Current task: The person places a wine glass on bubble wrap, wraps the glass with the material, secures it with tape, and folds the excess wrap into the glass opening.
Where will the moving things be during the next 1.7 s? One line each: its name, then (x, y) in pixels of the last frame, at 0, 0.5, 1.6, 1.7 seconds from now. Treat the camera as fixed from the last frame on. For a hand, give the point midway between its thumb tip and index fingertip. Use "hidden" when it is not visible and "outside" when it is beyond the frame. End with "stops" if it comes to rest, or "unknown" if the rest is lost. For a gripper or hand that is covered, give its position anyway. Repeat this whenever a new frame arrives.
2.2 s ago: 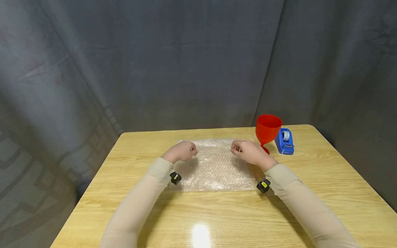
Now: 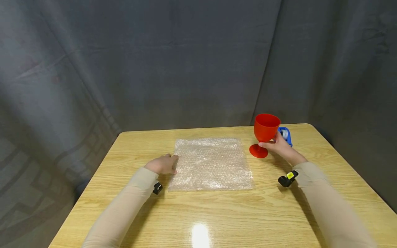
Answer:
red plastic wine glass: (264, 134) (265, 134) (267, 122) (262, 120)
right hand: (267, 135) (266, 133) (268, 121) (264, 119)

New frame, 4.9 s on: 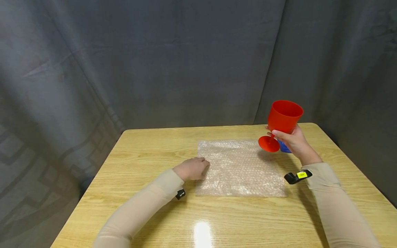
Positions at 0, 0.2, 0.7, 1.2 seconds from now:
left hand: (209, 173) (209, 173) (203, 165) (201, 170)

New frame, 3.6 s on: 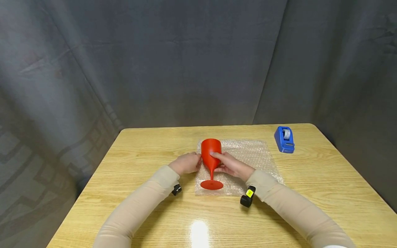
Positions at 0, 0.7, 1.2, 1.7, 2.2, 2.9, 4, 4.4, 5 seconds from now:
left hand: (200, 167) (200, 167) (198, 165) (204, 156) (208, 155) (209, 155) (215, 153) (215, 153) (205, 154)
right hand: (213, 157) (216, 157) (217, 156) (217, 156) (218, 155) (219, 154) (221, 153) stops

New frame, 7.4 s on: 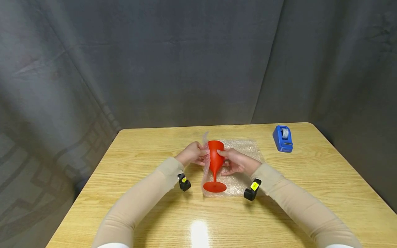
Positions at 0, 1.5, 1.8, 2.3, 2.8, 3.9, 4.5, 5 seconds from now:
clear bubble wrap sheet: (228, 167) (222, 170) (223, 170) (223, 170) (223, 170) (222, 169) stops

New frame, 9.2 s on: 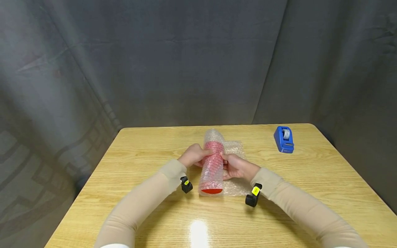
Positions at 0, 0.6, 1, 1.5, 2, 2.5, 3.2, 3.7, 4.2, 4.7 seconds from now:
right hand: (221, 157) (223, 158) (227, 152) (225, 154) (221, 153) (222, 152) (223, 153) (221, 155) (220, 156) (226, 159)

